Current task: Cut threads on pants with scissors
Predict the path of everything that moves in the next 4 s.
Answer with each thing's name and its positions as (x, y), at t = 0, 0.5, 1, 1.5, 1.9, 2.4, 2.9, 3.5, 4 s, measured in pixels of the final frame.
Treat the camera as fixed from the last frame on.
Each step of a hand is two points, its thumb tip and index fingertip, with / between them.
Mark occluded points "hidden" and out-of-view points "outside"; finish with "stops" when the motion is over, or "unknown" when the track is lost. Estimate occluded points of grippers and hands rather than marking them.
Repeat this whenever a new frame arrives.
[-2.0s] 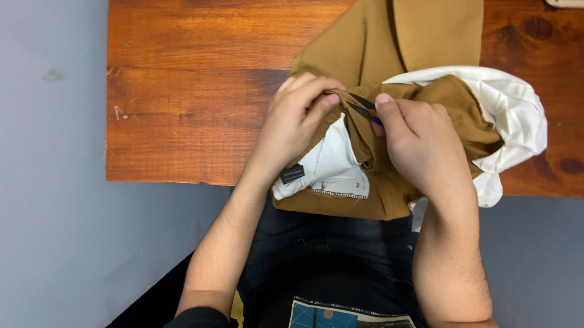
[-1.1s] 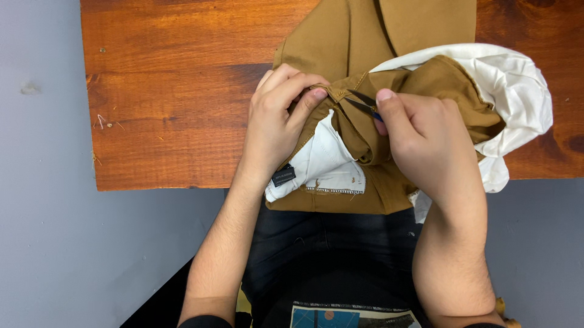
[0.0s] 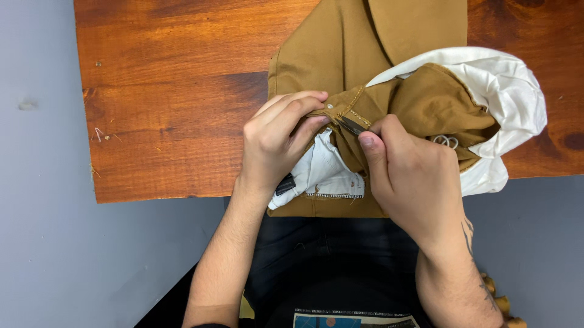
brown pants with white lining: (379, 96) (379, 97) (382, 98) (380, 98) (380, 103) (378, 107) (375, 108) (382, 110) (381, 109)
left hand: (326, 113)/(321, 110) (327, 113)/(321, 110) (329, 116)/(322, 113) (330, 119)/(323, 114) (333, 122)/(323, 119) (331, 122)/(322, 120) (331, 123)/(319, 121) (332, 125)/(323, 120) (325, 123)/(323, 121)
right hand: (370, 134)/(376, 144) (367, 136)/(379, 145) (382, 134)/(383, 151) (370, 137)/(378, 149) (366, 139)/(373, 153) (368, 134)/(378, 162) (364, 136)/(369, 154) (376, 137)/(377, 158) (377, 150)/(376, 171)

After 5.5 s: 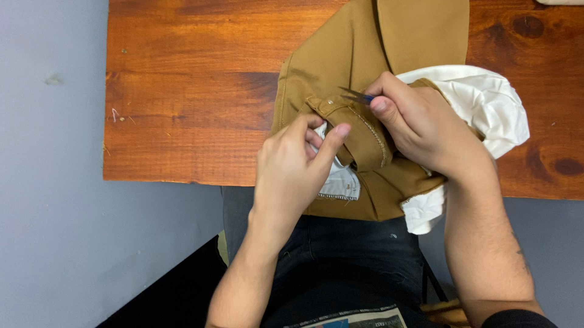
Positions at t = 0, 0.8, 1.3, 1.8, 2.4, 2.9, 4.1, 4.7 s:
brown pants with white lining: (383, 109) (380, 110) (381, 91) (378, 90) (379, 91) stops
blue-handled thread snips: (365, 98) (369, 99) (358, 108) (362, 112) (368, 115) (369, 124) (361, 118) (370, 134)
left hand: (343, 124)/(320, 127) (343, 108)/(334, 117) (336, 110)/(321, 123) (343, 116)/(325, 125) (340, 120)/(326, 128) (345, 122)/(330, 129) (347, 126)/(335, 126) (344, 122)/(330, 127)
right hand: (376, 97)/(375, 105) (379, 104)/(372, 105) (358, 117)/(368, 94) (360, 119)/(375, 104) (368, 120)/(391, 103) (368, 132)/(392, 113) (359, 127)/(382, 106) (372, 143)/(391, 126)

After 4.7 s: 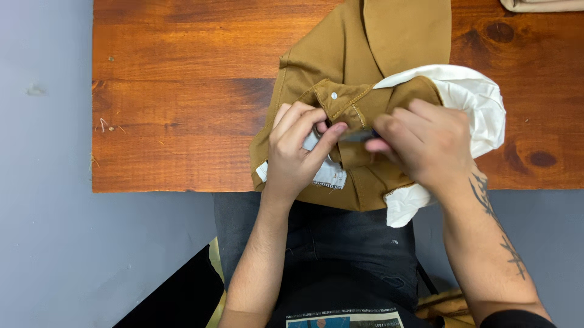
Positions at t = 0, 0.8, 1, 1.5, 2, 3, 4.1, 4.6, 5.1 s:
brown pants with white lining: (374, 98) (388, 109) (391, 109) (388, 105) (397, 101) (397, 102) (388, 101) (393, 102) (412, 98)
blue-handled thread snips: (365, 136) (547, 227) (475, 173) (386, 125) (409, 127) (410, 148) (387, 143) (402, 148) (402, 132)
left hand: (341, 124)/(328, 129) (327, 118)/(309, 124) (335, 128)/(315, 99) (336, 130)/(334, 110) (359, 129)/(357, 125) (379, 166)/(333, 164) (330, 140)/(338, 139) (345, 149)/(339, 150) (372, 123)/(377, 113)
right hand: (368, 144)/(384, 127) (518, 221)/(529, 222) (438, 161)/(455, 159) (355, 128)/(355, 124) (379, 121)/(374, 130) (426, 134)/(412, 174) (402, 127)/(390, 164) (416, 142)/(397, 172) (421, 118)/(405, 160)

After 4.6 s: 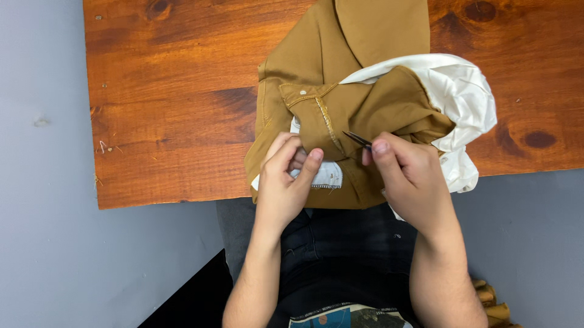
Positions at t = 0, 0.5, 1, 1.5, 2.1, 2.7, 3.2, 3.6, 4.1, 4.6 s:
brown pants with white lining: (360, 98) (368, 94) (365, 87) (365, 90) (366, 91) (365, 91) (366, 92) stops
blue-handled thread snips: (367, 144) (365, 128) (360, 115) (356, 121) (362, 127) (367, 129) (367, 130) (367, 130) (381, 128) (375, 127)
left hand: (317, 149)/(313, 150) (331, 123)/(338, 112) (336, 122)/(320, 133) (330, 132)/(314, 142) (336, 136)/(312, 145) (338, 140)/(311, 147) (338, 142)/(310, 147) (339, 143)/(311, 147) (342, 145)/(313, 146) (342, 143)/(316, 139)
right hand: (377, 137)/(366, 168) (380, 113)/(373, 155) (368, 105)/(374, 140) (365, 110)/(366, 144) (368, 113)/(370, 150) (365, 113)/(367, 149) (369, 115)/(370, 148) (369, 115)/(370, 148) (344, 125)/(352, 135) (346, 120)/(349, 125)

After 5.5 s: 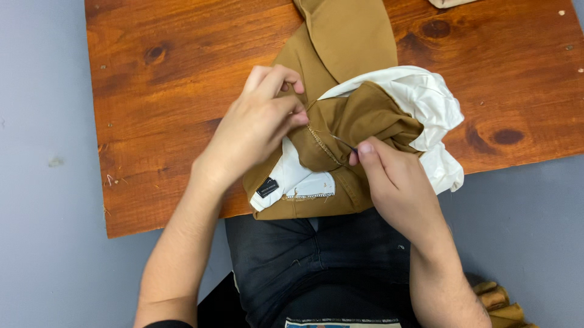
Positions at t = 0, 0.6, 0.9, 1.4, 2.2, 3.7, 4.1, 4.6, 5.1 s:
blue-handled thread snips: (352, 149) (338, 148) (333, 147) (328, 150) (328, 152) (333, 156) (348, 161) (359, 160) (351, 149)
left hand: (310, 118)/(294, 120) (312, 138)/(309, 145) (307, 144)/(309, 151) (307, 145)/(306, 153) (307, 148)/(305, 150) (309, 152)/(304, 154) (308, 150)/(289, 144) (315, 136)/(310, 133) (314, 118)/(301, 119)
right hand: (368, 144)/(354, 168) (346, 138)/(349, 174) (343, 142)/(342, 172) (336, 153)/(341, 169) (336, 157)/(340, 174) (342, 152)/(340, 183) (361, 160)/(349, 186) (373, 161)/(354, 184) (349, 154)/(354, 161)

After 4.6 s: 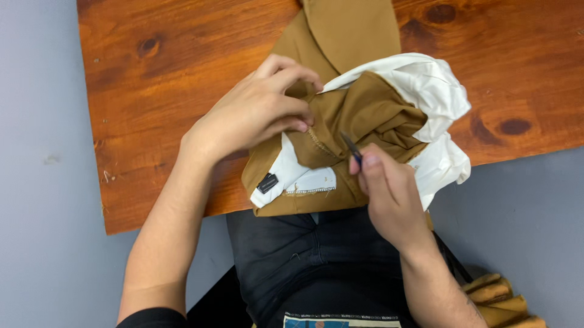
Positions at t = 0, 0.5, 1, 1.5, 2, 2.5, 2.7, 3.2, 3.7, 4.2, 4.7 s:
blue-handled thread snips: (356, 153) (347, 141) (340, 147) (330, 133) (371, 152) (365, 164) (366, 163) (336, 130) (320, 132) (331, 155) (333, 154)
left hand: (310, 128)/(304, 126) (308, 110)/(294, 111) (310, 115)/(299, 116) (318, 110)/(303, 112) (190, 65)/(190, 74) (320, 129)/(299, 121) (309, 117)/(298, 117) (280, 93)/(268, 107) (300, 126)/(303, 133) (298, 138)/(297, 144) (302, 143)/(297, 149)
right hand: (370, 154)/(351, 178) (345, 146)/(351, 154) (343, 148)/(354, 166) (329, 137)/(350, 152) (383, 153)/(400, 186) (384, 163)/(375, 184) (381, 164)/(373, 184) (349, 129)/(355, 162) (329, 128)/(339, 161) (345, 145)/(334, 181) (347, 144)/(334, 180)

